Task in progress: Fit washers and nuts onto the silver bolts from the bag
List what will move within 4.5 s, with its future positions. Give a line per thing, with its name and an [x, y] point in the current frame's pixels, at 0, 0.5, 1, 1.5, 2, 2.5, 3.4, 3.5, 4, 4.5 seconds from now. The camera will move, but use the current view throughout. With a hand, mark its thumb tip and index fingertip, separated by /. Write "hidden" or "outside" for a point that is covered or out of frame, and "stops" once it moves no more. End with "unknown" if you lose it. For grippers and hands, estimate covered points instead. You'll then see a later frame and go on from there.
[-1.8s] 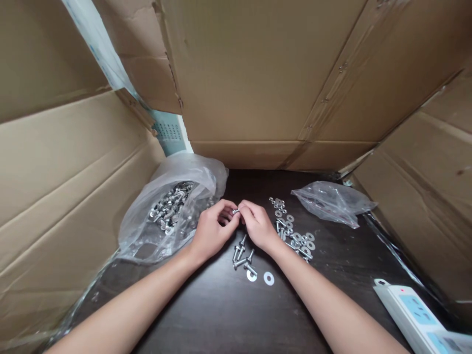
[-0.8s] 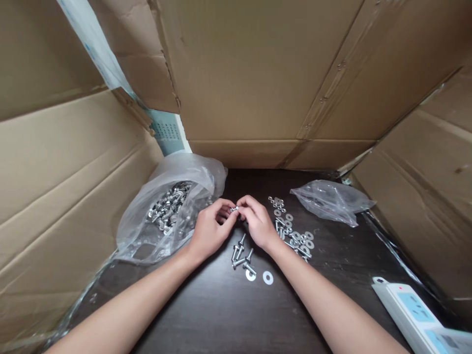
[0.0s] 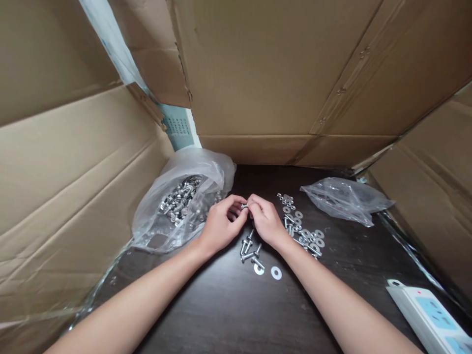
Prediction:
right hand: [249, 200]/[251, 212] [248, 199]/[247, 207] [249, 201]/[248, 205] [246, 205]/[246, 202] [244, 209]/[244, 205] [246, 203]/[244, 204] [249, 203]/[248, 212] [249, 202]/[251, 213] [249, 206]/[246, 209] [247, 200]/[250, 212]

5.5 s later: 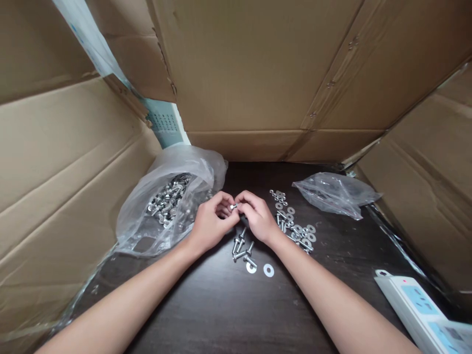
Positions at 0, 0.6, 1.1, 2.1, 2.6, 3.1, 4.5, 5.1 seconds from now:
left hand: [237, 212]/[235, 207] [238, 211]/[235, 206] [237, 206]/[235, 198] [240, 207]/[239, 198] [238, 203]/[238, 200] [238, 203]/[238, 198] [238, 206]/[239, 201] [237, 204]/[234, 200]
right hand: [239, 204]/[237, 208] [239, 204]/[238, 207] [239, 194]/[243, 211] [238, 195]/[243, 211] [238, 194]/[240, 208] [240, 201]/[237, 200] [240, 203]/[239, 203] [247, 202]/[239, 204]

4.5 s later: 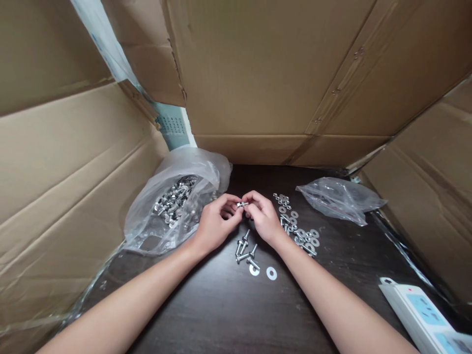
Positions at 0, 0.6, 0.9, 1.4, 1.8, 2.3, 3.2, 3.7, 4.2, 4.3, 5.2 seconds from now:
right hand: [245, 205]/[243, 205] [251, 205]/[243, 206] [251, 204]/[242, 202] [245, 202]/[242, 203] [246, 201]/[243, 206] [245, 198]/[245, 210] [246, 201]/[247, 211] [245, 201]/[246, 212] [246, 203]/[246, 211] [246, 202]/[246, 212] [243, 198]/[249, 213]

